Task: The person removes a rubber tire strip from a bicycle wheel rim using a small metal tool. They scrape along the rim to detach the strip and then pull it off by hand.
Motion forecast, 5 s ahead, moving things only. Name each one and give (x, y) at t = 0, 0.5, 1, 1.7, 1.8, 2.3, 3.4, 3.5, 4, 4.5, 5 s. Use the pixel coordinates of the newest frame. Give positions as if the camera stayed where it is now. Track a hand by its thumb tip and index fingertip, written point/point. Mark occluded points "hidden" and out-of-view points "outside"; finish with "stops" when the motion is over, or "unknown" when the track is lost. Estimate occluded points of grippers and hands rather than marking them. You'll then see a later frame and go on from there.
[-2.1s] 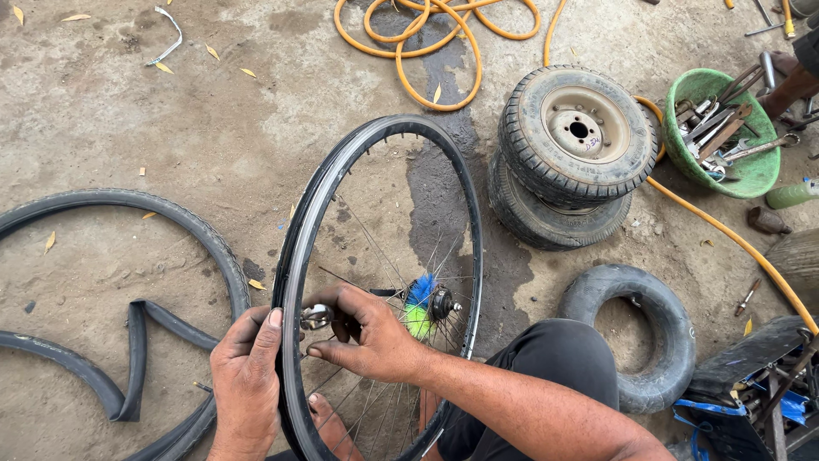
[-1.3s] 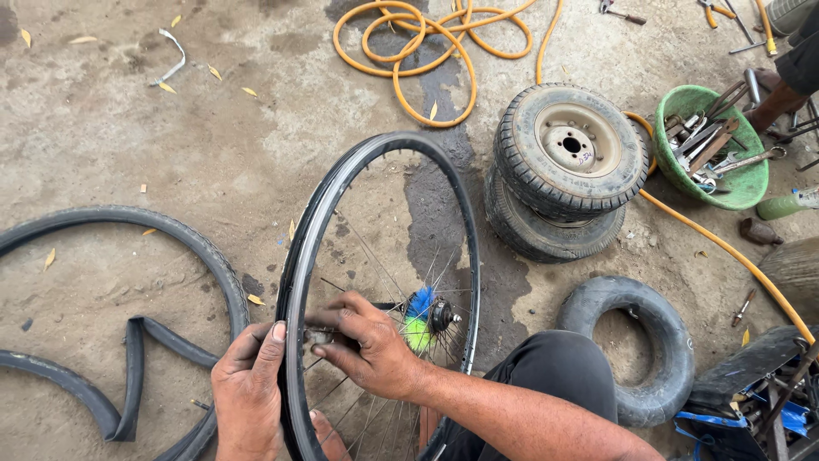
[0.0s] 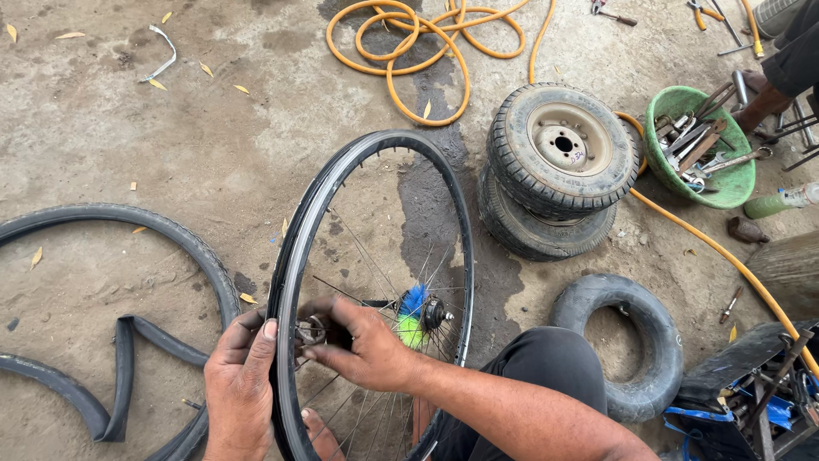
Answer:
right hand: (311, 355)/(308, 318) (311, 350)/(307, 312) (322, 316)/(318, 322) (312, 325)/(314, 328) (314, 355)/(312, 310) (322, 312)/(312, 322) (310, 354)/(306, 313) (314, 335)/(299, 326) (313, 356)/(305, 312) (311, 358)/(315, 296) (323, 329)/(307, 327)

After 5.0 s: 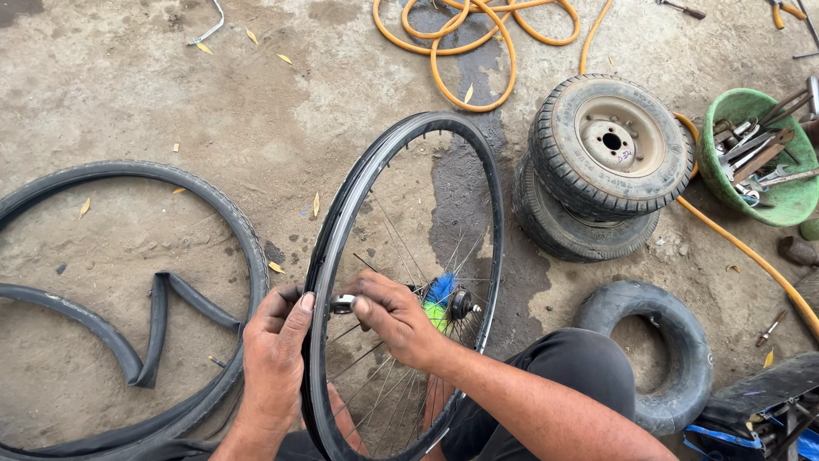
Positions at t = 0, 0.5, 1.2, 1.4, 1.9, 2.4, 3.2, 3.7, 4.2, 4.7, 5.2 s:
black spoked bicycle wheel: (404, 295) (401, 295) (398, 263) (398, 264) (393, 260) (367, 282) (374, 278) (394, 286) (369, 275) (394, 284) (436, 307)
small round metal spoke wrench: (343, 303) (347, 312) (340, 303) (339, 301) (421, 196) (339, 308) (326, 308) (357, 320) (365, 279) (373, 266) (385, 252)
left hand: (305, 298)/(314, 294) (314, 296)/(321, 293) (301, 296)/(313, 289) (297, 293)/(306, 289) (290, 289)/(329, 324) (273, 293)/(307, 287) (292, 308)/(305, 294) (322, 327)/(324, 308) (311, 323)/(307, 287) (310, 336)/(307, 312) (375, 317)/(371, 260)
right hand: (351, 305)/(335, 302) (344, 324)/(334, 299) (340, 313)/(326, 296) (343, 309)/(330, 297) (419, 200)/(415, 191) (341, 319)/(325, 293) (336, 311)/(318, 296) (342, 340)/(343, 313) (354, 275)/(358, 270) (363, 272)/(366, 261) (379, 251)/(385, 247)

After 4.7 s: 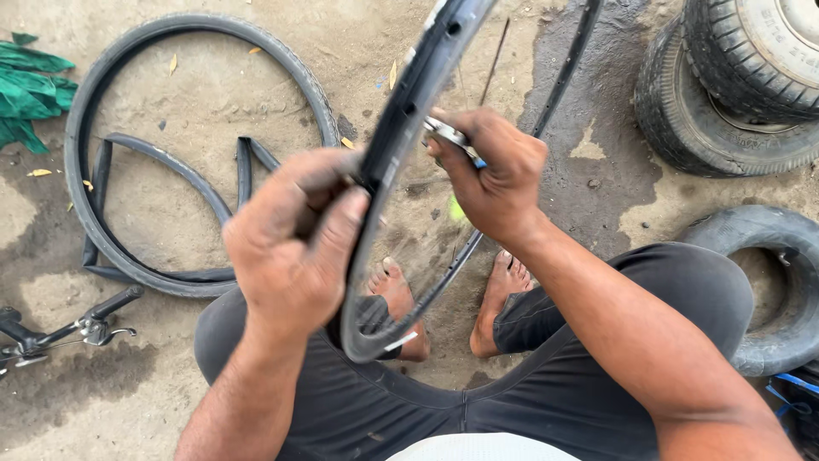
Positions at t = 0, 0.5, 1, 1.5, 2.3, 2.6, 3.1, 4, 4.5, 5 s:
black spoked bicycle wheel: (467, 147) (518, 183) (515, 185) (506, 171) (515, 177) (524, 184) (522, 193) (441, 190) (426, 221) (429, 215)
small round metal spoke wrench: (447, 132) (466, 118) (469, 119) (437, 76) (441, 109) (450, 109) (431, 120) (508, 139) (463, 113) (417, 114)
left hand: (360, 196)/(357, 167) (437, 184)/(438, 96) (429, 179)/(436, 99) (417, 135)/(416, 40) (414, 167)/(424, 92) (427, 177)/(444, 104) (429, 188)/(436, 131) (455, 198)/(481, 130) (410, 178)/(420, 109) (373, 170)/(380, 108)
right hand: (434, 139)/(439, 124) (458, 116)/(466, 112) (459, 127)/(467, 121) (433, 76)/(440, 56) (450, 131)/(443, 91) (476, 122)/(454, 95) (460, 99)/(450, 60) (506, 146)/(500, 119) (482, 108)/(474, 123) (425, 130)/(418, 115)

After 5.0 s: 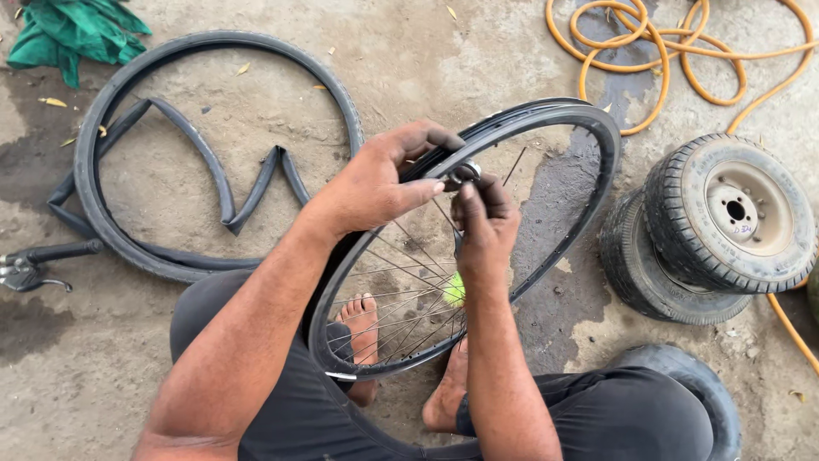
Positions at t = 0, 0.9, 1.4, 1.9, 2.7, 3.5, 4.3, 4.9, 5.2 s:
black spoked bicycle wheel: (461, 239) (475, 238) (465, 236) (455, 241) (471, 223) (476, 225) (478, 220) (469, 219) (467, 218)
small round metal spoke wrench: (465, 173) (457, 183) (452, 178) (452, 181) (453, 182) (455, 177) (452, 182) stops
left hand: (434, 192)/(454, 154) (440, 186)/(453, 153) (432, 185)/(447, 147) (430, 186)/(441, 154) (438, 182)/(448, 153) (438, 177)/(449, 148) (433, 179)/(440, 133) (425, 182)/(436, 140) (425, 183)/(434, 141)
right hand: (467, 185)/(464, 174) (482, 175)/(456, 187) (447, 189)/(453, 171) (456, 190)/(455, 172) (471, 188)/(463, 168) (455, 182)/(462, 182) (440, 202)/(470, 177) (438, 201)/(453, 172) (457, 188)/(453, 169)

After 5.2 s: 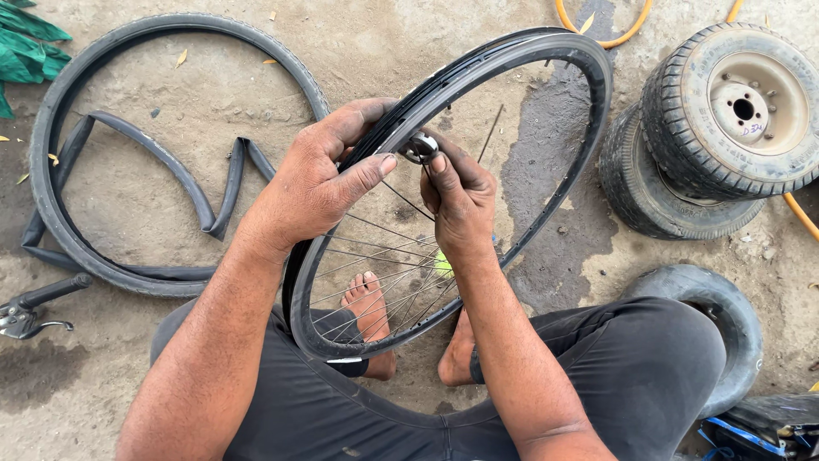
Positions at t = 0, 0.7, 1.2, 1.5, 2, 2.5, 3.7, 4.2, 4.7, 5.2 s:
black spoked bicycle wheel: (448, 196) (443, 198) (450, 215) (451, 215) (448, 217) (440, 215) (440, 219) (446, 208) (449, 207) (458, 203)
small round metal spoke wrench: (420, 149) (416, 155) (406, 164) (409, 160) (405, 168) (399, 162) (399, 168) (402, 168) (402, 167) (409, 172)
left hand: (391, 166)/(393, 110) (388, 169)/(387, 115) (381, 184)/(385, 129) (380, 187)/(384, 127) (378, 191)/(390, 127) (369, 180)/(370, 119) (380, 189)/(386, 114) (375, 188)/(378, 133) (383, 194)/(394, 117) (388, 185)/(383, 125)
right hand: (432, 156)/(424, 133) (435, 160)/(427, 149) (392, 183)/(407, 156) (395, 179)/(419, 144) (426, 156)/(399, 162) (391, 179)/(397, 163) (411, 175)/(392, 182) (404, 181)/(404, 186) (414, 160)/(400, 188) (404, 183)/(406, 183)

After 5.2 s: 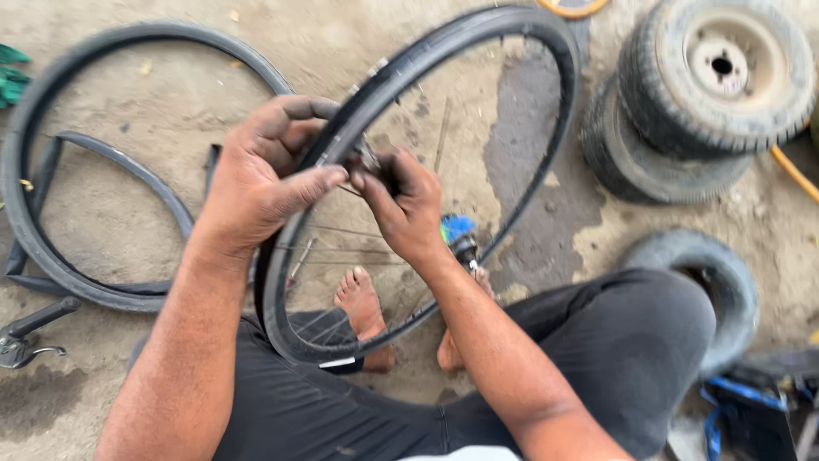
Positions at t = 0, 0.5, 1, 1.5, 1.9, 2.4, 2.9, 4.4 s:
black spoked bicycle wheel: (416, 186) (425, 180) (418, 177) (417, 184) (373, 221) (369, 197) (363, 192) (412, 195)
small round metal spoke wrench: (365, 158) (364, 150) (355, 161) (395, 144) (417, 141) (430, 144) (445, 149) (460, 121)
left hand: (338, 173)/(328, 110) (333, 177)/(340, 111) (331, 175)/(331, 109) (343, 171)/(344, 113) (347, 180)/(349, 114) (383, 234)/(383, 139) (376, 230)/(387, 151) (342, 193)/(338, 131)
right hand: (360, 169)/(364, 169) (386, 141)/(360, 162) (362, 175)/(371, 132) (380, 148)/(396, 142) (406, 150)/(405, 146) (433, 156)/(431, 133) (430, 166)/(427, 145) (446, 124)/(447, 128)

